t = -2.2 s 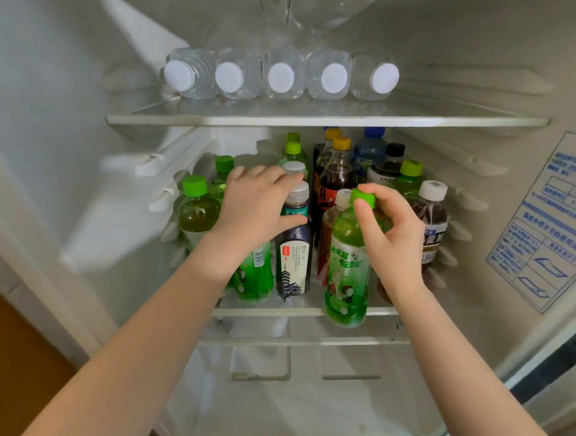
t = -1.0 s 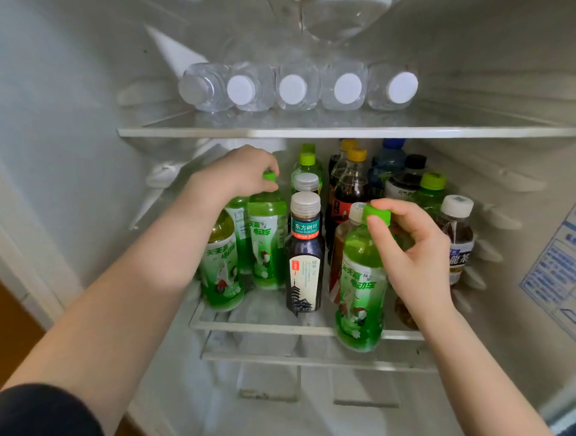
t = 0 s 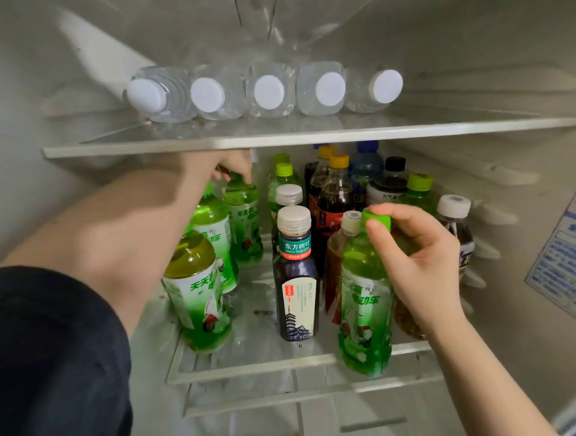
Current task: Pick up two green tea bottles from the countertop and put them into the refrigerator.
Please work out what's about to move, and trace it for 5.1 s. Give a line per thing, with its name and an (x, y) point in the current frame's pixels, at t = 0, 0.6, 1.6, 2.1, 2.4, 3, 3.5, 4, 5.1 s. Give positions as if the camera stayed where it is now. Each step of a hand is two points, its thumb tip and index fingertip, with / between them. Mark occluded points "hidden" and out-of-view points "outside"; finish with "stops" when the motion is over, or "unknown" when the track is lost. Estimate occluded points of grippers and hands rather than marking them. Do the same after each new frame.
green tea bottle with green cap: (242, 216) (246, 210) (247, 208) (248, 208) (243, 169) stops
green tea bottle with green cap: (214, 236) (214, 236) (214, 236) (214, 236) (214, 236) (221, 250) (239, 249) (239, 240) (245, 228)
left hand: (244, 182)/(243, 177) (250, 178)/(244, 172) (248, 171)/(242, 158) (251, 172)/(244, 156) (244, 177)/(229, 173) (221, 199)/(221, 192) (254, 191)/(226, 188) (252, 200)/(235, 184) (255, 186)/(238, 168)

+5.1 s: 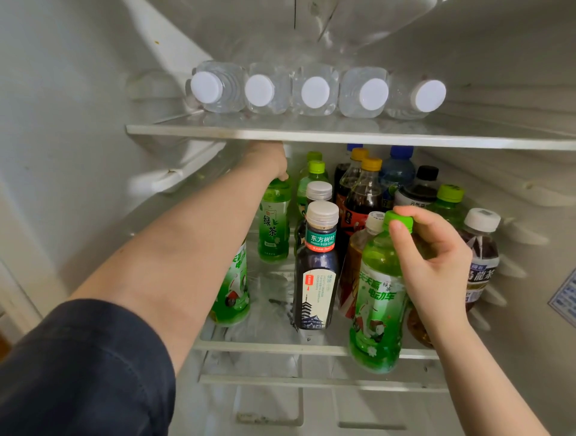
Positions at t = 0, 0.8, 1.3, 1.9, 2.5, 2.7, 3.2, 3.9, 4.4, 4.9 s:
green tea bottle with green cap: (381, 293) (382, 293) (383, 294) (383, 293) (381, 293) (379, 293) (378, 292) (371, 303) (306, 303) (259, 280)
green tea bottle with green cap: (275, 216) (271, 178) stops
yellowish green tea bottle: (232, 283) (228, 264) (264, 249) (269, 246) (267, 238) (268, 235) (268, 233) (265, 223) stops
left hand: (286, 179)/(272, 161) (223, 208)/(236, 187) (279, 188)/(264, 174) (278, 198)/(269, 182) (281, 269)/(265, 241) (284, 265)/(266, 240) (285, 261)/(267, 238) (285, 281)/(284, 252) (323, 331)/(286, 268) (261, 302)/(237, 263)
right hand: (396, 223)/(394, 208) (394, 223)/(394, 209) (395, 223)/(394, 210) (396, 223)/(394, 209) (394, 223)/(394, 209) (394, 223)/(394, 209) (394, 224)/(393, 210) (385, 230)/(389, 214) (303, 222)/(314, 213) (344, 260)/(343, 246)

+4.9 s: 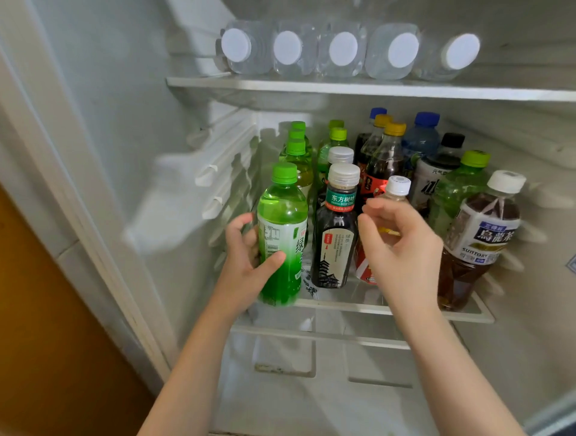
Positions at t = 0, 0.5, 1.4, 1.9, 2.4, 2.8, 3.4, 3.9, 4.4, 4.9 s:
green tea bottle with green cap: (282, 236) (280, 232) (287, 217) stops
left hand: (283, 256)/(261, 219) (300, 270)/(260, 234) (291, 263)/(273, 223) (297, 262)/(278, 222) (301, 261)/(271, 219) (302, 266)/(281, 222) (306, 261)/(289, 228) stops
right hand: (364, 217)/(364, 203) (323, 252)/(366, 219) (322, 250)/(356, 222) (321, 249)/(357, 221) (323, 251)/(358, 221) (347, 256)/(368, 233) (360, 255)/(405, 230) (361, 258)/(408, 231) (345, 240)/(378, 214) (334, 249)/(364, 222)

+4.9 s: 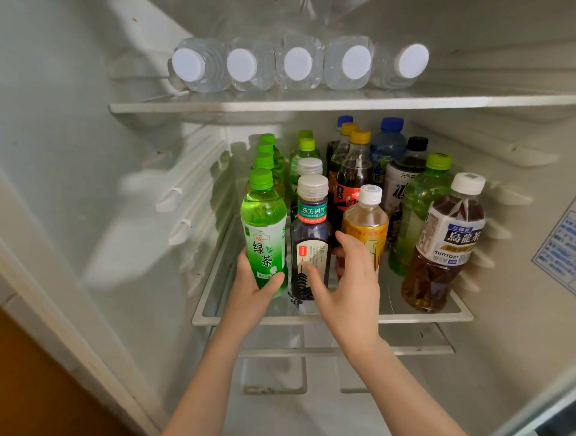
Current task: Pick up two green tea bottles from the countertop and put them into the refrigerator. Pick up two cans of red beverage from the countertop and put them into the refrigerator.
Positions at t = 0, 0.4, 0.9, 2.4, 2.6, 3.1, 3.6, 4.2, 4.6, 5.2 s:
left hand: (284, 274)/(262, 243) (288, 277)/(248, 238) (380, 328)/(372, 303) unknown
right hand: (310, 263)/(338, 233) (350, 276)/(387, 251) (447, 352)/(458, 325) unknown

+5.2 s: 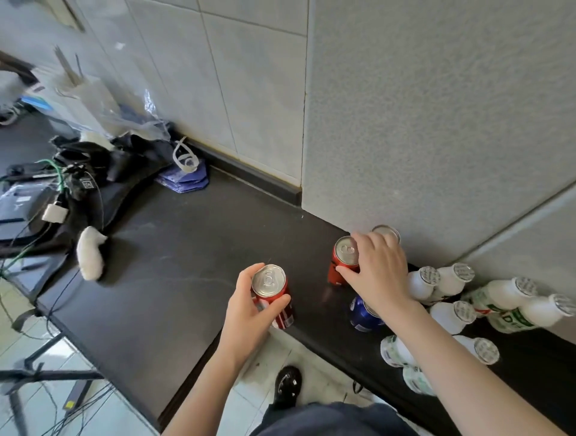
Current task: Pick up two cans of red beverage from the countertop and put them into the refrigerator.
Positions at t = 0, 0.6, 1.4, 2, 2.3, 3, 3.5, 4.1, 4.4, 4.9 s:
slim red cola can: (274, 297) outside hidden hidden hidden hidden hidden hidden hidden hidden
slim red cola can: (344, 261) (225, 380) hidden hidden hidden hidden hidden hidden hidden hidden
left hand: (286, 299)/(269, 268) outside unknown
right hand: (336, 266)/(354, 232) (212, 423)/(207, 365) unknown

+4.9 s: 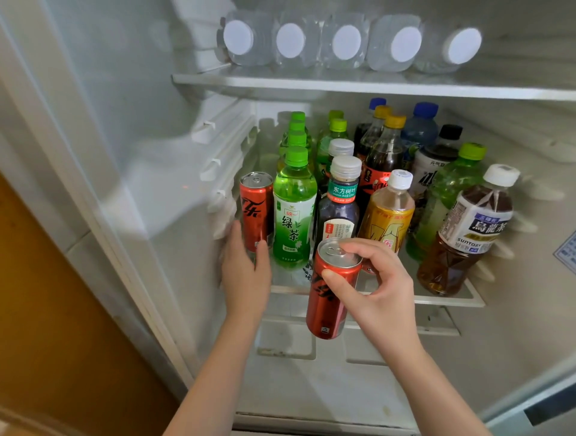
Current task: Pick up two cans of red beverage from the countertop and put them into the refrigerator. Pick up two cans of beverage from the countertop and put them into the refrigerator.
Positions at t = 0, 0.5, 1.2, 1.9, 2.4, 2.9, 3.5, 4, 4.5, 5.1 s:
slim red cola can: (256, 209) (257, 184) (257, 184) (257, 184) hidden hidden hidden hidden hidden hidden
slim red cola can: (332, 289) (307, 274) (250, 228) (249, 227) (249, 227) hidden hidden hidden hidden hidden
left hand: (262, 240)/(245, 217) (315, 305)/(299, 254) (266, 250)/(235, 216) (259, 258)/(229, 229) (349, 397)/(352, 384) outside unknown
right hand: (327, 271)/(338, 246) (301, 260)/(319, 225) (371, 275)/(372, 264) (380, 302)/(382, 293) outside unknown

